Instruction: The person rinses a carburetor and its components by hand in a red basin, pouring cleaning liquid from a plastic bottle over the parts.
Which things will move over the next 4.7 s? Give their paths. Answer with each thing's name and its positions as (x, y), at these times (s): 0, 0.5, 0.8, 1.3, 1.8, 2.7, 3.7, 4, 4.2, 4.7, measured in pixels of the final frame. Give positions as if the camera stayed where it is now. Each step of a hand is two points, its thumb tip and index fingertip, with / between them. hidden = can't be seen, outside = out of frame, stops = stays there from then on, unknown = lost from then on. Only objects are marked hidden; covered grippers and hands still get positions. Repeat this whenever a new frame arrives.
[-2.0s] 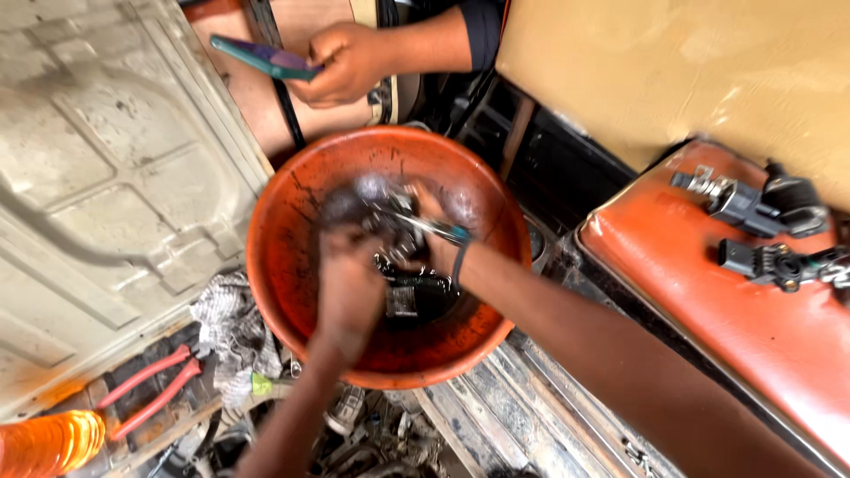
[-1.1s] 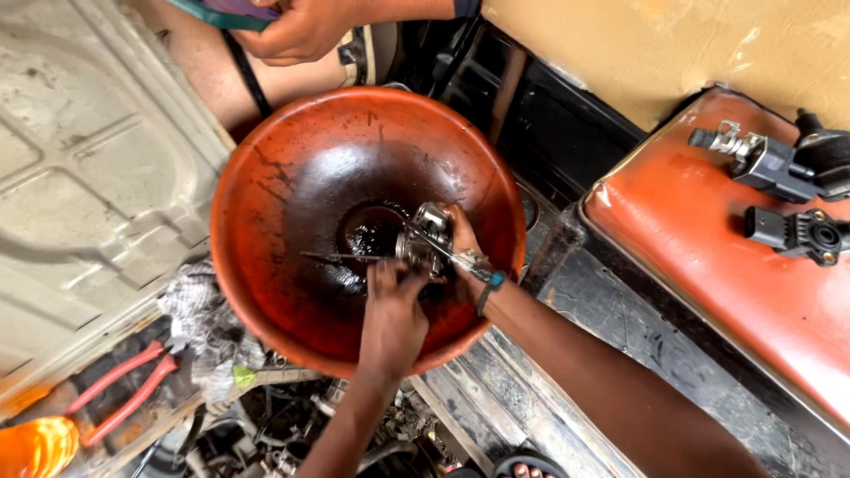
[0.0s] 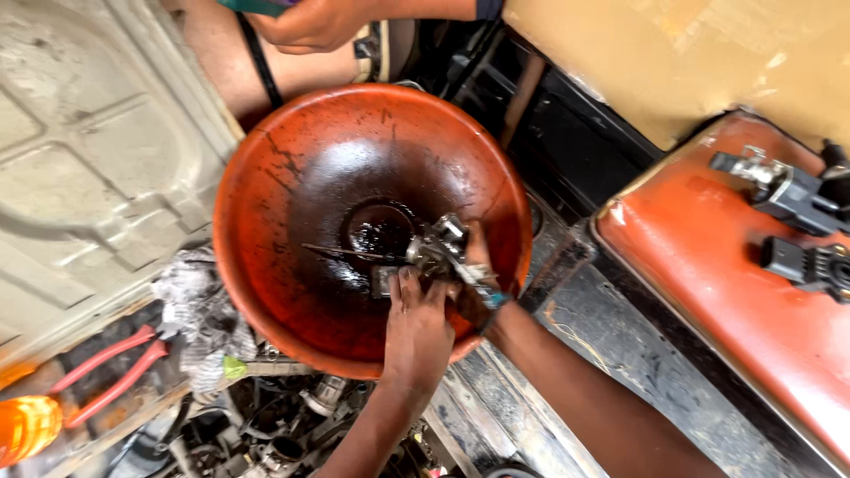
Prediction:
metal carburetor with black hose: (437, 248) (452, 246) (446, 249) (466, 241) (467, 251) (457, 266) (457, 277) (455, 276) (451, 276) (451, 264)
left hand: (428, 311)/(435, 274) (424, 324)/(426, 283) (422, 300)/(442, 267) (425, 292)/(426, 288) (421, 310)/(423, 306) (410, 287)/(441, 262) (433, 276)/(437, 258) (413, 295)/(425, 282) (404, 287)/(406, 276) (384, 292)/(389, 284)
right hand: (463, 219)/(431, 233) (487, 208)/(444, 218) (476, 215)/(438, 231) (509, 225)/(482, 219) (508, 231)/(468, 233) (492, 239)/(455, 252) (485, 247)/(450, 254) (488, 244)/(447, 254) (484, 245)/(442, 259) (486, 238)/(439, 246)

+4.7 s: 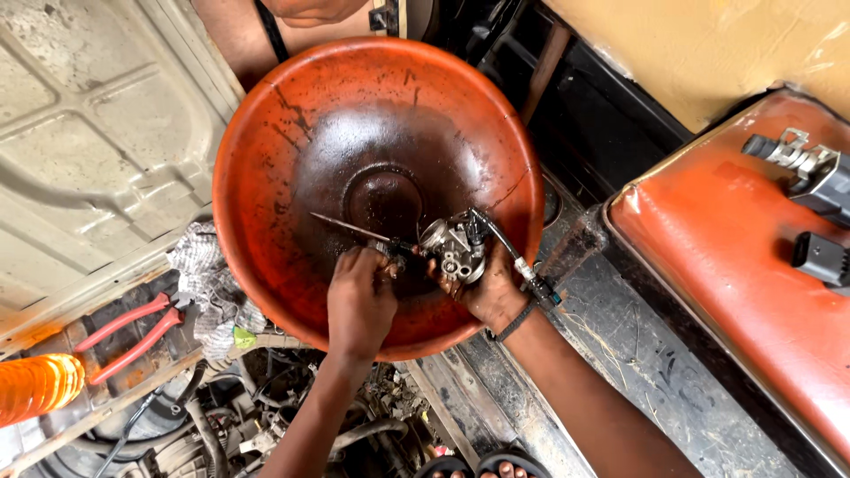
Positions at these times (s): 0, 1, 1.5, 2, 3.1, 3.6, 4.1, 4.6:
metal carburetor with black hose: (454, 248) (445, 242) (435, 231) (432, 239) (462, 226) (445, 247) (450, 248) (439, 258)
left hand: (385, 273)/(390, 265) (403, 248)/(404, 237) (401, 232)/(395, 230) (409, 216)/(406, 211) (415, 269)/(424, 262) (409, 232)/(402, 221) (417, 239)/(423, 228) (404, 226)/(408, 222)
right hand: (492, 223)/(443, 229) (463, 222)/(427, 228) (465, 211)/(432, 213) (452, 212)/(434, 216) (497, 222)/(469, 213) (474, 235)/(451, 235) (473, 238)/(453, 233) (463, 238)/(449, 240)

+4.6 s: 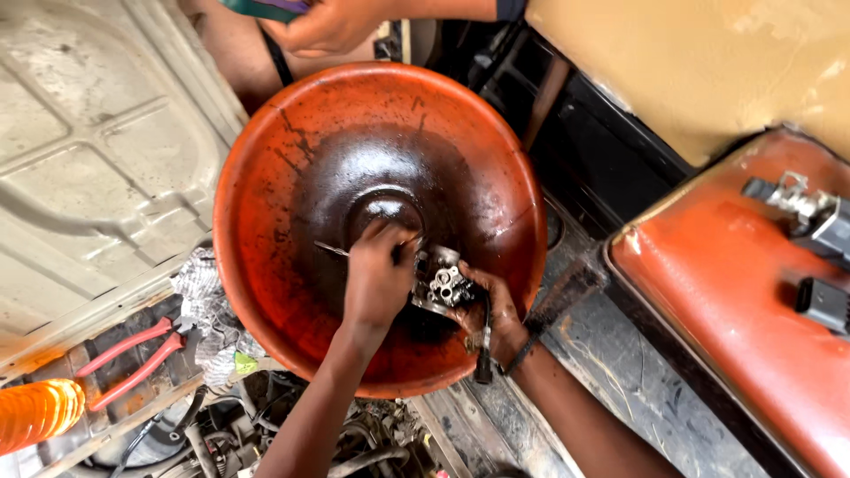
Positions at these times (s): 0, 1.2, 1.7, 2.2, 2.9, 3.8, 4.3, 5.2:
metal carburetor with black hose: (442, 280) (439, 266) (441, 268) (440, 274) (442, 265) (446, 251) (444, 247) (441, 242)
left hand: (407, 251)/(411, 248) (406, 273)/(408, 266) (403, 271)/(415, 262) (393, 284)/(412, 270) (398, 283)/(424, 273) (392, 265)/(399, 259) (418, 264)/(418, 256) (428, 267)/(420, 275)
right hand: (467, 261)/(453, 262) (466, 257)/(444, 253) (470, 260)/(450, 256) (464, 262)/(440, 260) (464, 257)/(444, 259) (471, 246)/(454, 249) (464, 245)/(449, 244) (472, 236)/(458, 233)

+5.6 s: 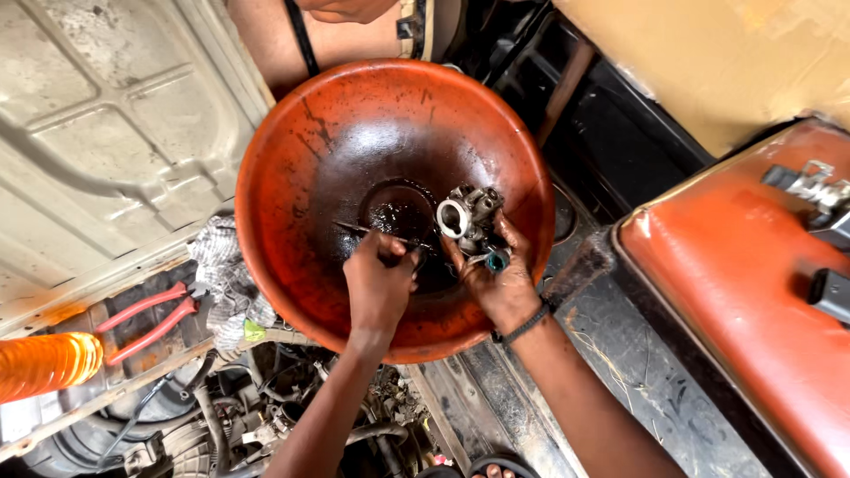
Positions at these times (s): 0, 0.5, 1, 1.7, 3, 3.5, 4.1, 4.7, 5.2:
metal carburetor with black hose: (470, 222) (465, 225) (457, 236) (443, 248) (475, 239) (462, 244) (469, 228) (474, 227) (470, 241)
left hand: (422, 257)/(413, 253) (406, 298)/(413, 296) (443, 224)/(461, 217) (418, 244)/(427, 232) (421, 304)/(424, 304) (438, 241)/(446, 231) (448, 257)/(446, 246) (445, 251)/(445, 250) (417, 239)/(411, 237)
right hand: (499, 217)/(476, 209) (506, 214)/(465, 218) (464, 234)/(455, 230) (452, 245)/(443, 246) (494, 249)/(471, 238) (477, 234)/(459, 233) (475, 232)/(461, 233) (475, 239)/(464, 234) (482, 239)/(469, 236)

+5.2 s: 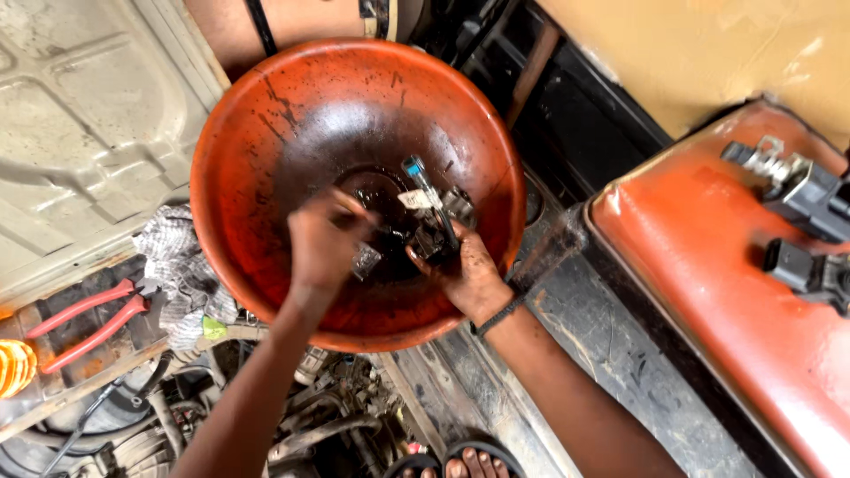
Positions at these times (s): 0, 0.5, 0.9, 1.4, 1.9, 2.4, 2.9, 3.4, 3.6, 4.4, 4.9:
left hand: (383, 223)/(377, 220) (417, 243)/(403, 237) (407, 239)/(395, 237) (410, 244)/(406, 233) (380, 246)/(379, 243) (385, 270)/(391, 261) (385, 242)/(394, 234) (400, 239)/(411, 227) (395, 235)/(406, 218) (399, 236)/(403, 220) (404, 244)/(410, 218)
right hand: (450, 224)/(437, 221) (446, 223)/(430, 219) (443, 222)/(423, 221) (430, 225)/(425, 226) (445, 219)/(437, 218) (471, 216)/(434, 219) (467, 216)/(438, 218) (469, 215)/(439, 220) (462, 214)/(435, 218) (456, 218)/(428, 222) (457, 221)/(434, 229)

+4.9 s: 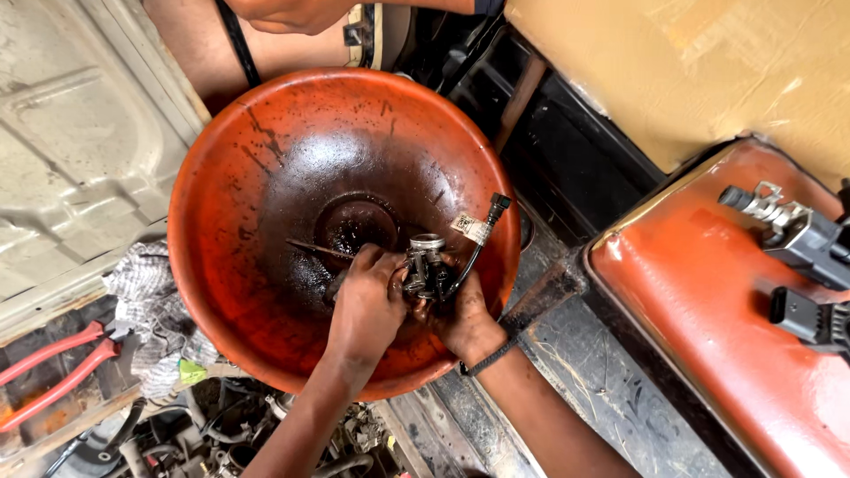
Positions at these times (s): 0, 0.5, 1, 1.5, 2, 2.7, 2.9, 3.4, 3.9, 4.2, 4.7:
metal carburetor with black hose: (428, 270) (426, 275) (416, 279) (413, 278) (414, 285) (401, 293) (416, 272) (445, 272) (443, 276) (432, 282) (438, 276)
left hand: (393, 281)/(400, 254) (392, 276)/(401, 257) (376, 257)/(375, 244) (368, 271)/(380, 257) (370, 274)/(412, 261) (364, 272)/(398, 258) (337, 284)/(367, 264) (371, 314)/(381, 299) (412, 259)/(414, 251) (389, 279)/(400, 276) (399, 261)/(402, 251)
right hand: (448, 254)/(423, 263) (450, 256)/(426, 267) (441, 258)/(411, 272) (450, 260)/(418, 273) (444, 264)/(415, 280) (431, 268)/(407, 289) (441, 266)/(416, 280) (459, 266)/(429, 265) (450, 272)/(420, 276) (453, 269)/(413, 278) (448, 269)/(417, 283)

